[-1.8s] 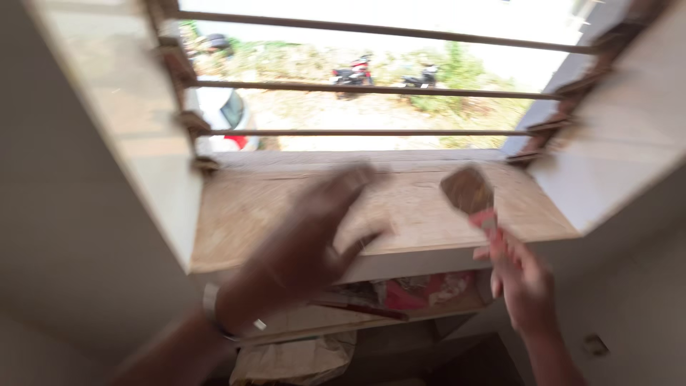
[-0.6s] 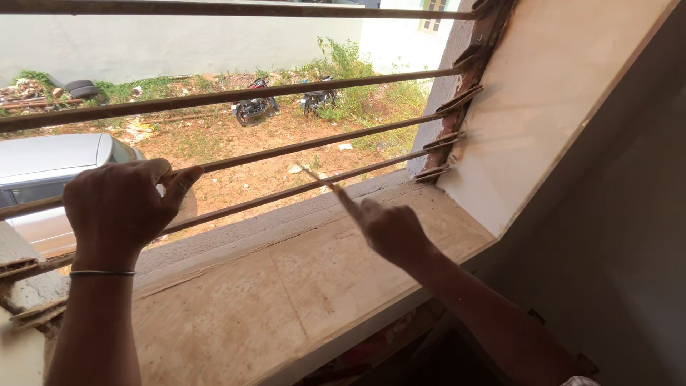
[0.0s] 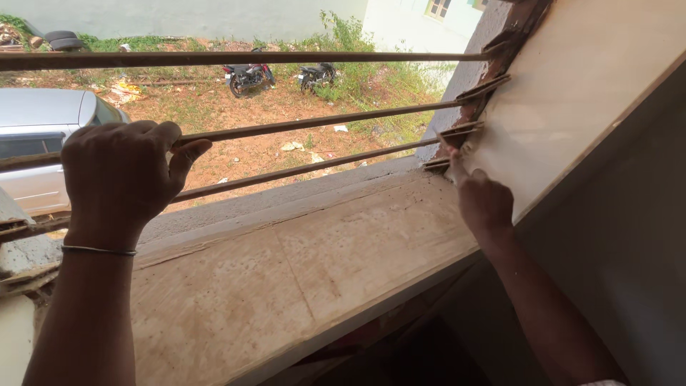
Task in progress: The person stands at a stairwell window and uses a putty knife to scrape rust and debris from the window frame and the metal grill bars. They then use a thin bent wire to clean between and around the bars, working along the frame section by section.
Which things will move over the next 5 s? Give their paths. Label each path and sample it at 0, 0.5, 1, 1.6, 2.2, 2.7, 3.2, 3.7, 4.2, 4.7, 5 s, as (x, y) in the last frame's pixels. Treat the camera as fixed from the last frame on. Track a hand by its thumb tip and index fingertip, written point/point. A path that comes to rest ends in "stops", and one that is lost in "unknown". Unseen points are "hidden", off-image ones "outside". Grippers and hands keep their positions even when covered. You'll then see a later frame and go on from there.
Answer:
putty knife with red handle: (449, 150) (373, 187) (419, 150) (439, 144) (349, 158) (148, 226) (388, 161) (150, 235) (176, 203) (252, 224) (278, 203)
left hand: (208, 146)/(167, 155) (198, 150)/(162, 156) (189, 151)/(155, 155) (194, 144)/(159, 149) (210, 129)/(175, 147) (184, 130)/(182, 141) (192, 126)/(185, 148) (179, 131)/(178, 154) (177, 130)/(176, 160) (173, 123)/(180, 148) (178, 123)/(181, 150)
right hand: (453, 183)/(445, 158) (382, 214)/(383, 192) (403, 184)/(410, 174) (435, 169)/(434, 163) (374, 172)/(372, 158) (165, 222)/(148, 220) (396, 165)/(387, 165) (174, 236)/(158, 233) (186, 211)/(162, 205) (304, 241)/(281, 219) (307, 220)/(287, 202)

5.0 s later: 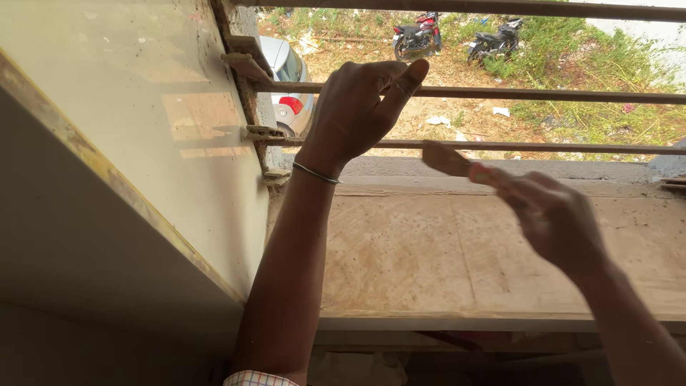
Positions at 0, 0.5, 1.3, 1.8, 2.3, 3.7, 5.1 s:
putty knife with red handle: (469, 169) (415, 158) (517, 172) (311, 177) (448, 158) (446, 125) (524, 145)
left hand: (426, 65)/(407, 94) (422, 70)/(402, 100) (411, 81)/(405, 88) (485, 170)/(471, 162) (365, 42)/(385, 39) (382, 102)/(359, 93) (383, 98)/(361, 98)
right hand: (496, 195)/(481, 171) (446, 177)/(433, 176) (509, 197)/(504, 171) (359, 188)/(359, 198) (473, 192)/(452, 172) (410, 190)/(424, 161) (474, 186)/(526, 149)

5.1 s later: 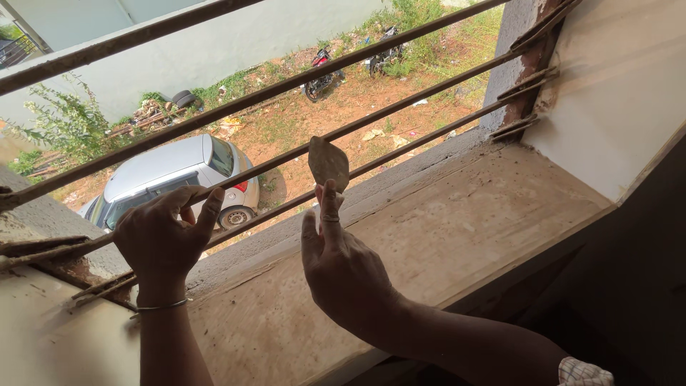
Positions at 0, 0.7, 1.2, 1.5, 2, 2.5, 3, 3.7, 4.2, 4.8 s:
putty knife with red handle: (329, 182) (349, 171) (483, 87) (515, 85) (392, 118) (341, 149) (306, 171) (159, 225) (155, 227) (189, 329)
left hand: (220, 190)/(205, 197) (221, 192)/(200, 199) (216, 195)/(201, 201) (217, 194)/(202, 199) (217, 187)/(205, 196) (177, 170)/(203, 170) (173, 170)/(191, 155) (247, 331)/(240, 320) (256, 324)/(242, 318) (215, 338)/(234, 297)
right hand: (311, 233)/(332, 184) (341, 219)/(350, 221) (462, 125)/(451, 110) (507, 118)/(497, 100) (389, 163)/(384, 148) (370, 154)/(365, 145) (338, 176)/(333, 163) (195, 226)/(188, 216) (181, 221)/(183, 212) (250, 348)/(235, 313)

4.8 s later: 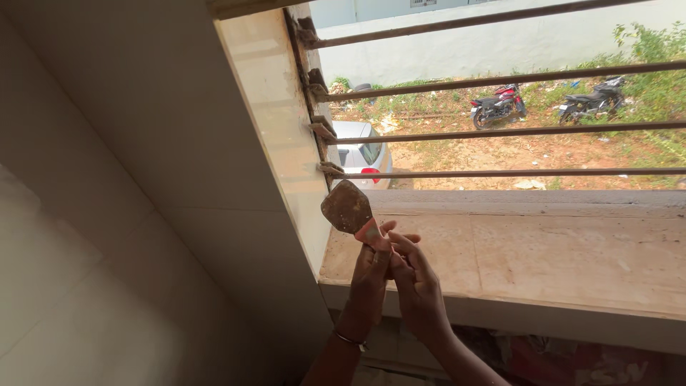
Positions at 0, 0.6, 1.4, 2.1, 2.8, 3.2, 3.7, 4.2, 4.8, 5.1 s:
putty knife with red handle: (364, 225) (448, 135) (340, 131) (429, 181) (369, 82) (310, 88) (395, 124) (383, 96) (344, 99) (315, 83)
left hand: (379, 239)/(395, 224) (411, 164)/(433, 131) (313, 149)/(320, 123) (421, 197)/(419, 176) (353, 95)/(348, 80) (310, 95)/(298, 111) (411, 162)/(386, 131) (420, 99)/(365, 96) (384, 105)/(343, 98) (341, 103)/(315, 82)
right hand: (396, 258)/(393, 233) (542, 246)/(550, 234) (527, 247)/(532, 231) (527, 240)/(531, 229) (535, 235)/(537, 227) (535, 237)/(538, 231) (537, 236)/(540, 230) (558, 232)/(558, 228) (554, 225)/(557, 222) (554, 220)/(556, 218)

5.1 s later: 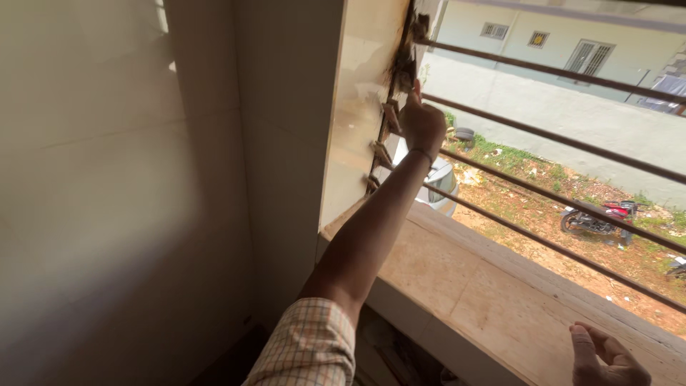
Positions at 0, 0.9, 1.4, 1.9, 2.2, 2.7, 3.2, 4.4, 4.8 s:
putty knife with red handle: (416, 85) (603, 205) (513, 190) (508, 178) (544, 167) (522, 166) (646, 197) outside (639, 192)
left hand: (429, 111)/(417, 84) (577, 222)/(589, 197) (522, 201)/(521, 185) (502, 219)/(496, 214) (443, 103)/(440, 96) (474, 111)/(464, 98) (487, 131)/(458, 115) (476, 130)/(450, 120) (487, 127)/(464, 112)
right hand: (579, 330)/(584, 330) (569, 326)/(575, 323) (560, 313)/(578, 300) (495, 193)/(504, 167) (537, 152)/(545, 143) (517, 167)/(525, 152) (622, 199)/(639, 183) outside (609, 189)/(616, 177)

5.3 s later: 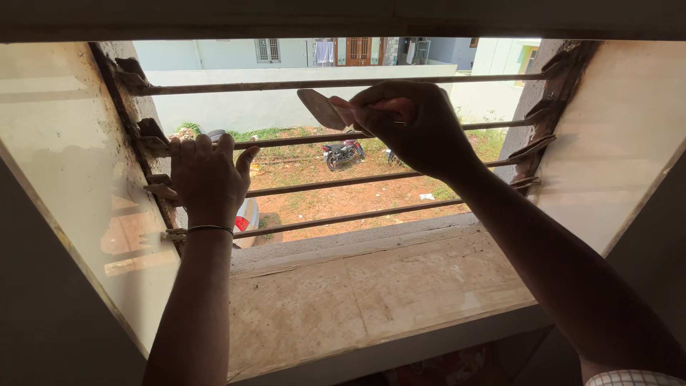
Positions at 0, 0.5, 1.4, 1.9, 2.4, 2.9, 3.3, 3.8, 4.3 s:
putty knife with red handle: (343, 110) (423, 112) (390, 132) (537, 108) (384, 101) (425, 76) (469, 67) (565, 73) (492, 95)
left hand: (256, 149)/(224, 147) (256, 146)/(223, 146) (248, 150)/(215, 151) (242, 157)/(210, 158) (239, 154)/(211, 156) (240, 155)/(208, 159) (240, 157)/(211, 160) (239, 154)/(206, 159) (230, 160)/(200, 162)
right hand: (367, 117)/(359, 109) (419, 106)/(421, 112) (418, 166)/(408, 138) (562, 134)/(557, 115) (415, 163)/(411, 121) (455, 96)/(437, 75) (491, 90)/(482, 72) (567, 94)/(570, 68) (470, 117)/(480, 109)

